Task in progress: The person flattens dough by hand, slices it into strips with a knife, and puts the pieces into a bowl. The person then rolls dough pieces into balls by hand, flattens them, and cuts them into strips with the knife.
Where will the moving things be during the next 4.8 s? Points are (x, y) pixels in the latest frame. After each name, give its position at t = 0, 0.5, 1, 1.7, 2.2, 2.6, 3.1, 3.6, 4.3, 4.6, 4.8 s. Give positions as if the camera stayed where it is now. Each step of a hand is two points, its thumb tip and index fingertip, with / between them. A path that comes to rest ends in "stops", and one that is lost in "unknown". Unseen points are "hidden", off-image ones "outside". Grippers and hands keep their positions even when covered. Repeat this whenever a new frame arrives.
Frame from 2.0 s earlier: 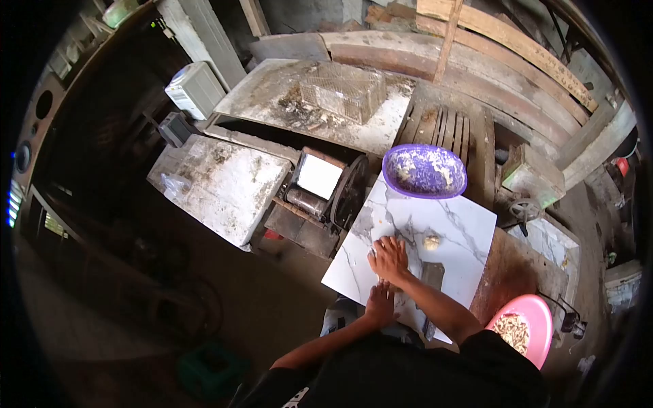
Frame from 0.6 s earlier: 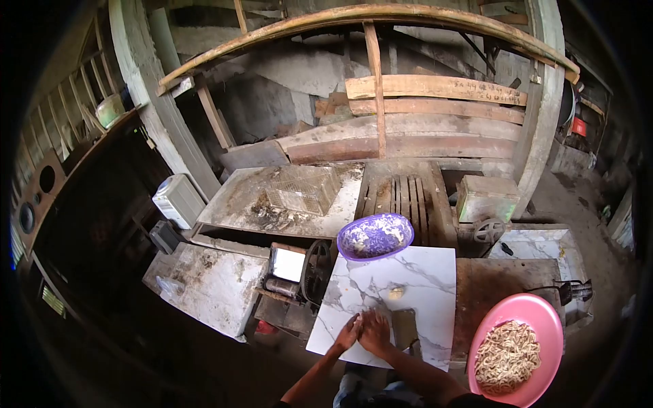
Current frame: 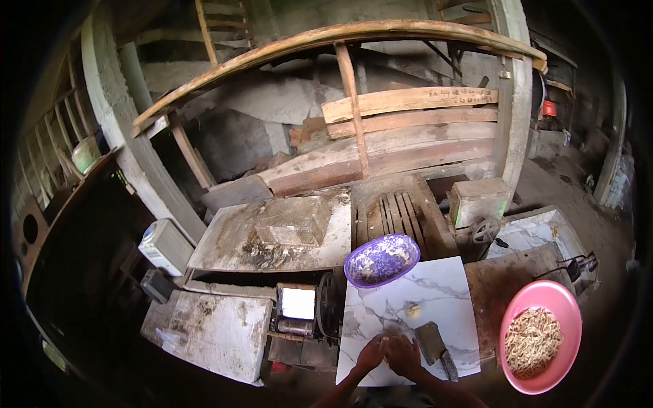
clear drinking glass: hidden (411, 361) (453, 319) stops
left hand: (385, 339)/(382, 335) (397, 347)/(393, 333) (400, 346)/(394, 332) (409, 343)/(403, 329) (405, 339)/(397, 327) (399, 346)/(388, 331) (386, 363)/(379, 343) (393, 354)/(386, 336) (383, 337)/(367, 322) (383, 333)/(364, 319) (388, 337)/(368, 319)
right hand: (383, 357)/(388, 342) (400, 371)/(409, 349) (442, 324)/(459, 313) (433, 355)/(450, 342) (431, 371)/(447, 358) (430, 368)/(441, 365) (434, 366)/(443, 360) (432, 367)/(443, 364) stops

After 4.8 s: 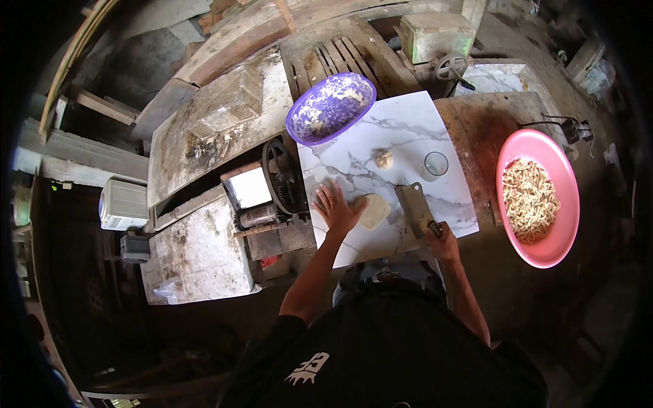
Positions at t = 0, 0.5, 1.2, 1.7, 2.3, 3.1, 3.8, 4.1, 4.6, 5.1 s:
metal cleaver: (416, 210) (416, 210) (410, 196) (406, 197) (412, 197) stops
left hand: (363, 198)/(333, 181) (384, 232)/(369, 206) (390, 248)/(380, 217) (389, 247)/(378, 217) (389, 251)/(374, 221) (378, 234)/(367, 212) (364, 214)/(352, 195) (364, 215)/(354, 195) (373, 215)/(362, 193) (370, 229)/(359, 206)
right hand: (427, 229)/(435, 228) (429, 230)/(435, 230) (426, 215)/(434, 206) (421, 210)/(427, 200) (367, 225)/(379, 199) (373, 188)/(374, 187) (374, 214)/(369, 193) (376, 206)/(374, 184) (376, 213)/(374, 189) (373, 214)/(379, 188)

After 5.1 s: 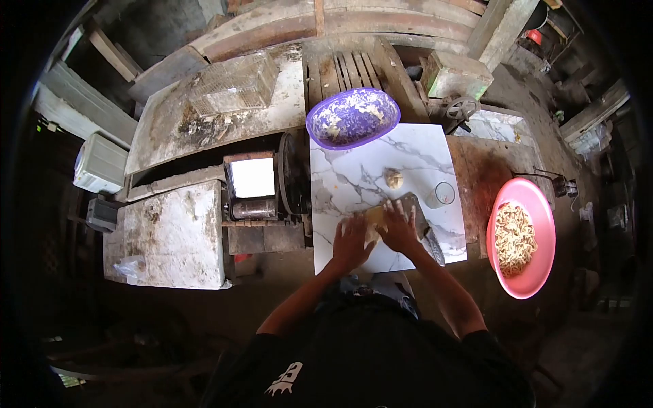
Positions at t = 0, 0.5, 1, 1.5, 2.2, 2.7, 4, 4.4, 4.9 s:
flattened dough piece: (373, 221) (366, 227) (369, 230) (374, 225) (380, 227) (388, 225) (386, 227) (388, 230) (383, 227)
metal cleaver: (419, 220) (419, 220) (419, 220) (419, 220) (419, 220) (412, 222) (414, 230) (418, 231) (395, 234)
left hand: (371, 242)/(365, 219) (368, 246)/(360, 220) (373, 256)/(361, 230) (381, 263)/(369, 238) (389, 251)/(371, 228) (394, 225)/(383, 209) (391, 233)/(389, 217) (388, 235)/(386, 215) (383, 226)/(375, 210)
right hand: (376, 228)/(386, 205) (370, 232)/(370, 208) (371, 235)/(367, 217) (374, 257)/(377, 235) (397, 243)/(407, 222) (421, 245)/(431, 231) (419, 250)/(424, 244) (420, 247)/(427, 241) (405, 262)/(410, 252)

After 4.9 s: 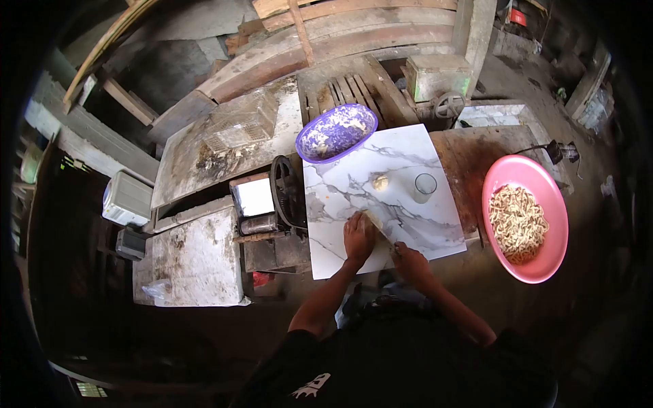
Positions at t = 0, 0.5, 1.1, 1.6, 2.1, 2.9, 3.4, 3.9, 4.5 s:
metal cleaver: (381, 231) (376, 219) (377, 213) (372, 216) (379, 224) (388, 234) (374, 223) (373, 217) (380, 224)
right hand: (394, 256)/(400, 247) (384, 242)/(391, 237) (382, 232)/(389, 230) (382, 233)/(388, 228) (392, 241)/(398, 236) (401, 257)/(404, 249) (387, 249)/(391, 237) (386, 242)/(391, 235) (395, 248)/(399, 241)

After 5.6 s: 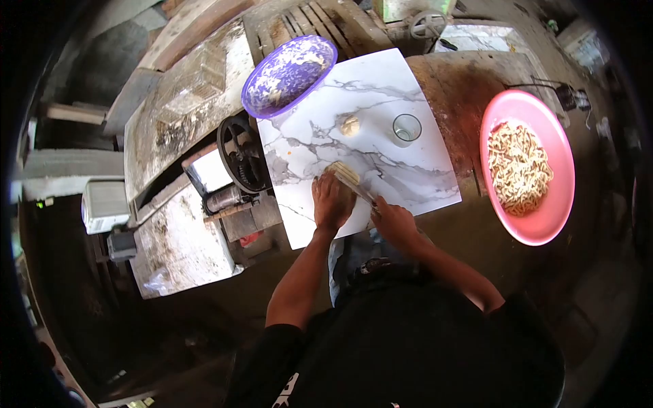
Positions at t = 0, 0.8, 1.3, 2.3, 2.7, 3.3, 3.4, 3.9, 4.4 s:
metal cleaver: (356, 189) (341, 176) (374, 203) (337, 180) (336, 179) (376, 207) (375, 206) (344, 189) (341, 186)
left hand: (353, 194)/(341, 175) (349, 194)/(338, 177) (350, 191)/(340, 178) (345, 191)/(332, 178) (345, 191)/(333, 178) (339, 188)/(333, 180) stops
right hand: (374, 215)/(378, 202) (358, 196)/(363, 189) (394, 229)/(400, 221) (357, 204)/(362, 195) (355, 201)/(359, 192) (399, 234)/(405, 227) (398, 235)/(404, 227) (363, 211)/(369, 203) (360, 209)/(365, 201)

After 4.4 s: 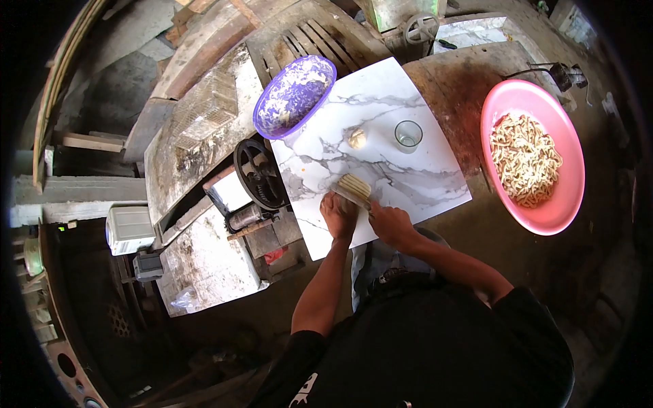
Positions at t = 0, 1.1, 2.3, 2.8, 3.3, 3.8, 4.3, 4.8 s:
metal cleaver: (352, 197) (389, 217) (350, 200) (382, 214) (350, 203) (349, 206) (337, 199) (366, 214)
right hand: (372, 217)/(377, 209) (408, 239)/(415, 229) (370, 218)/(376, 210) (402, 240)/(408, 229) (369, 220)/(374, 213) (368, 224)/(374, 217) (359, 217)/(363, 211) (390, 236)/(396, 228)

